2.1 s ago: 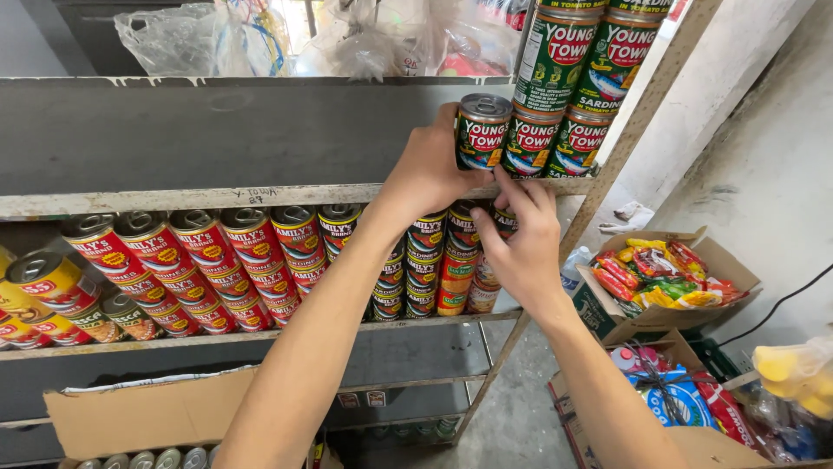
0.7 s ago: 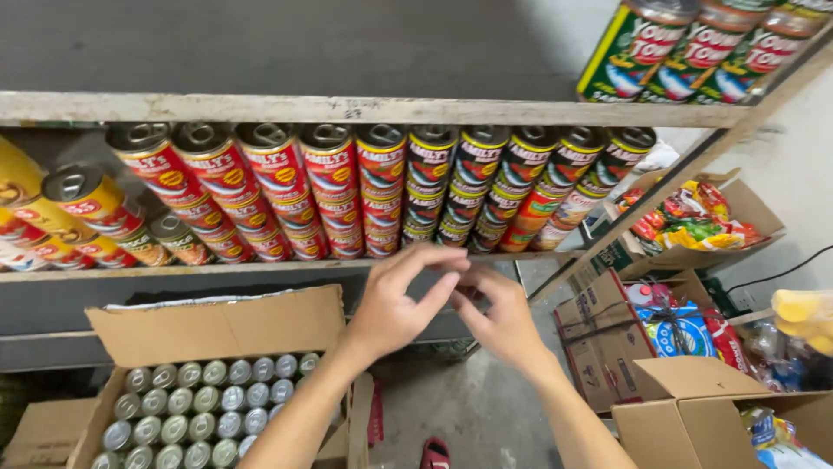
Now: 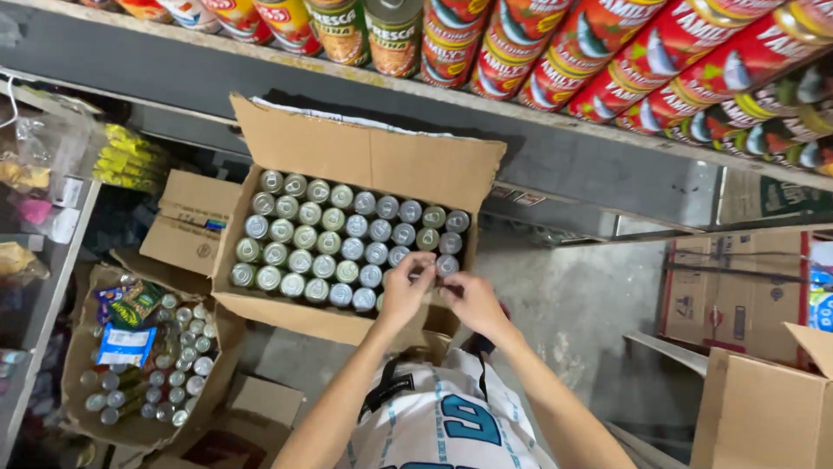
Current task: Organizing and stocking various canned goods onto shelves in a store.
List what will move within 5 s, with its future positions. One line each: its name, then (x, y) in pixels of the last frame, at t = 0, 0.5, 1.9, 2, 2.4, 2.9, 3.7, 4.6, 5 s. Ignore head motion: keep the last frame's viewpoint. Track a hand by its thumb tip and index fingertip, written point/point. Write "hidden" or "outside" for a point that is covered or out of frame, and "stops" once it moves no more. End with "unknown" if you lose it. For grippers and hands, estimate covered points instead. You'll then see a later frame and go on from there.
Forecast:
green Young's Town sardine can: (446, 267) (427, 296) (506, 273) (529, 274) (640, 264) outside hidden hidden hidden
left hand: (434, 269)/(434, 259) (417, 316)/(419, 297) (507, 298)/(511, 271) (533, 290)/(533, 268) (640, 298)/(622, 245) outside unknown
right hand: (442, 292)/(442, 284) (428, 313)/(440, 289) (538, 261)/(531, 248) (562, 265)/(557, 250) (656, 275)/(657, 248) outside unknown

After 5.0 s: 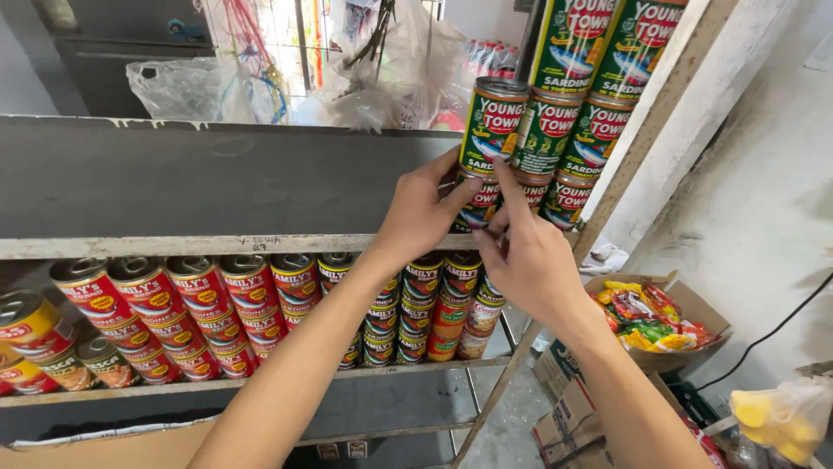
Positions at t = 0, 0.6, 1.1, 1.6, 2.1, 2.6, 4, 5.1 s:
green Young's Town sardine can: hidden hidden hidden outside outside outside outside (328, 357)
left hand: (477, 184)/(472, 148) (276, 337)/(282, 296) outside outside outside outside outside (332, 393)/(325, 326)
right hand: (481, 237)/(503, 158) (291, 360)/(292, 280) outside/(171, 451) outside outside outside outside (365, 375)/(380, 325)

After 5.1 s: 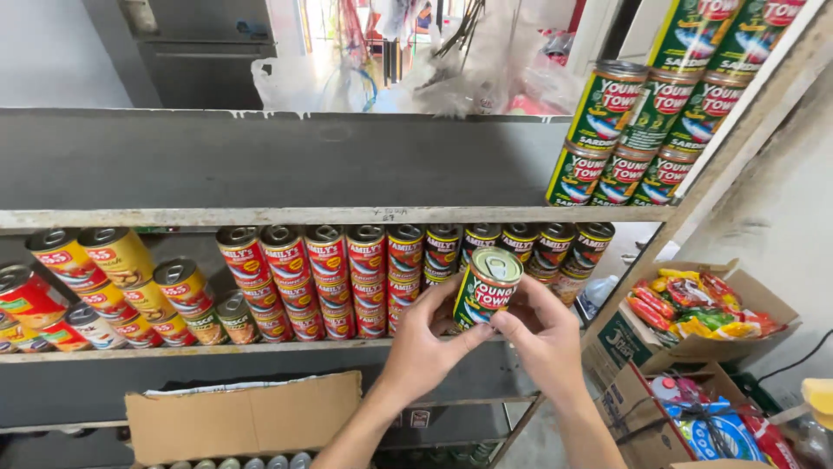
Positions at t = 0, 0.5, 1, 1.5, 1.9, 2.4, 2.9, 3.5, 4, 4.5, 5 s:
green Young's Town sardine can: (485, 292) (616, 144) (674, 21) outside (656, 9) (642, 14) (647, 17) (645, 21) (643, 21) (643, 21) hidden
left hand: (484, 323)/(464, 274) (619, 187)/(590, 132) (669, 72)/(654, 7) (654, 43)/outside (646, 44)/(626, 11) (647, 41)/(618, 14) (652, 46)/(612, 9) (649, 60)/(609, 15) (642, 72)/(604, 29) (580, 156)/(578, 108) (343, 380)/(340, 362)
right hand: (497, 315)/(504, 275) (620, 171)/(637, 136) (677, 52)/(706, 26) (707, 22)/outside (701, 32)/(700, 2) (722, 27)/outside (715, 13)/outside (724, 25)/outside (747, 2)/outside (656, 140)/(664, 128) (420, 346)/(417, 335)

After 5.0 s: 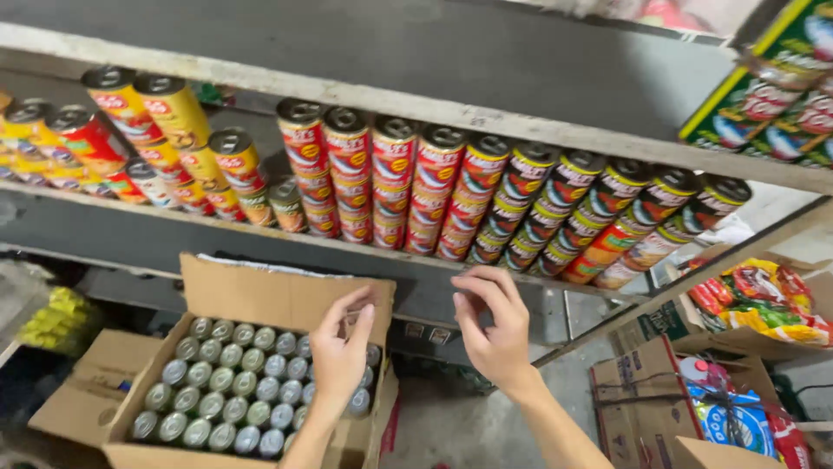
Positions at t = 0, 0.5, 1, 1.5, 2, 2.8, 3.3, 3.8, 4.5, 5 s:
green Young's Town sardine can, silver lid: (358, 401) (358, 401) (358, 401) (354, 390) (347, 388) (328, 350) (360, 308) (361, 300) (311, 302) (314, 303)
left hand: (370, 307)/(370, 288) (297, 404)/(296, 392) (324, 440)/(326, 417) (333, 452)/(334, 423) (339, 442)/(335, 407) (336, 365)/(329, 338) (364, 333)/(350, 274) (364, 323)/(343, 258) (306, 321)/(286, 260) (307, 324)/(283, 260)
right hand: (459, 294)/(458, 281) (339, 378)/(335, 371) (361, 431)/(362, 410) (353, 409)/(369, 375) (342, 397)/(360, 386) (335, 350)/(348, 323) (372, 325)/(386, 280) (378, 314)/(388, 264) (333, 314)/(337, 262) (335, 316)/(339, 261)

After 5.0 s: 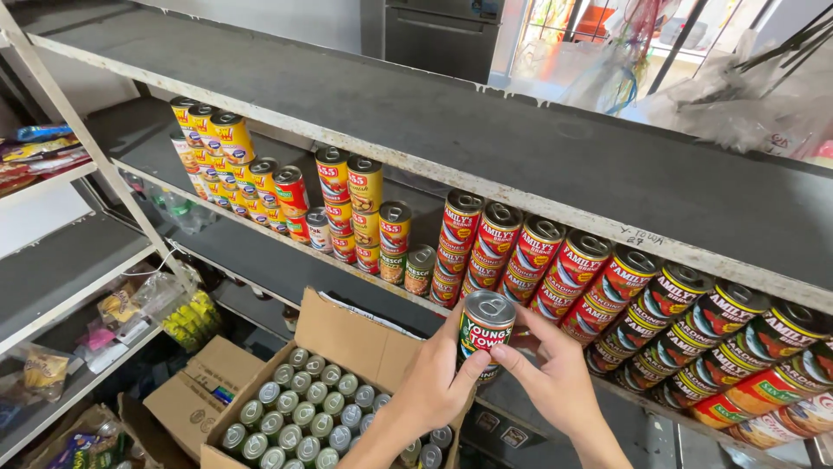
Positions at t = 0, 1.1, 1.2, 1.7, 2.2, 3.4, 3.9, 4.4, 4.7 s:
green Young's Town sardine can, silver lid: (485, 335) (658, 262) (670, 258) (698, 191) (676, 191) hidden hidden hidden hidden
green Young's Town sardine can, gold lid: hidden hidden hidden hidden hidden hidden (410, 415) (431, 436) (416, 432)
left hand: (485, 349)/(464, 295) (675, 295)/(651, 218) (688, 291)/(665, 215) (708, 209)/(697, 144) (670, 206)/(655, 145) (337, 455)/(324, 430) outside/(365, 453) outside/(377, 446) outside/(388, 442)
right hand: (495, 351)/(501, 306) (673, 287)/(686, 230) (683, 284)/(695, 227) (712, 210)/(734, 159) (691, 206)/(720, 161) (388, 421)/(381, 403) (419, 433)/(411, 416) (437, 447)/(433, 423) (420, 450)/(412, 409)

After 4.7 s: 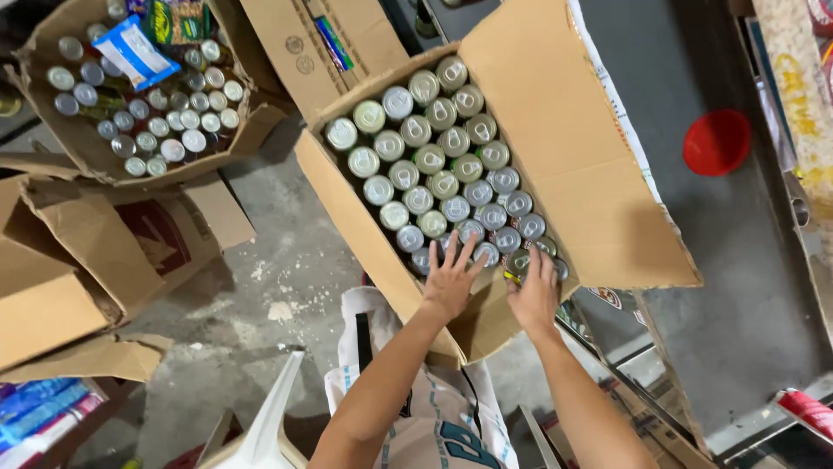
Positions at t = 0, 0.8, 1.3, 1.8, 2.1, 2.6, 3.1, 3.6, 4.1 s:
green Young's Town sardine can, gold lid: (519, 266) (507, 265) (519, 289) (550, 313) (590, 303) (654, 330) outside outside outside
left hand: (468, 296)/(487, 254) (464, 300)/(483, 251) (475, 320)/(489, 266) (547, 342)/(553, 292) (595, 341)/(598, 283) (674, 372)/(688, 317) outside outside unknown
right hand: (509, 281)/(534, 244) (503, 279)/(512, 251) (514, 304)/(526, 275) (545, 333)/(549, 288) (586, 316)/(604, 272) (634, 340)/(652, 308) outside outside outside

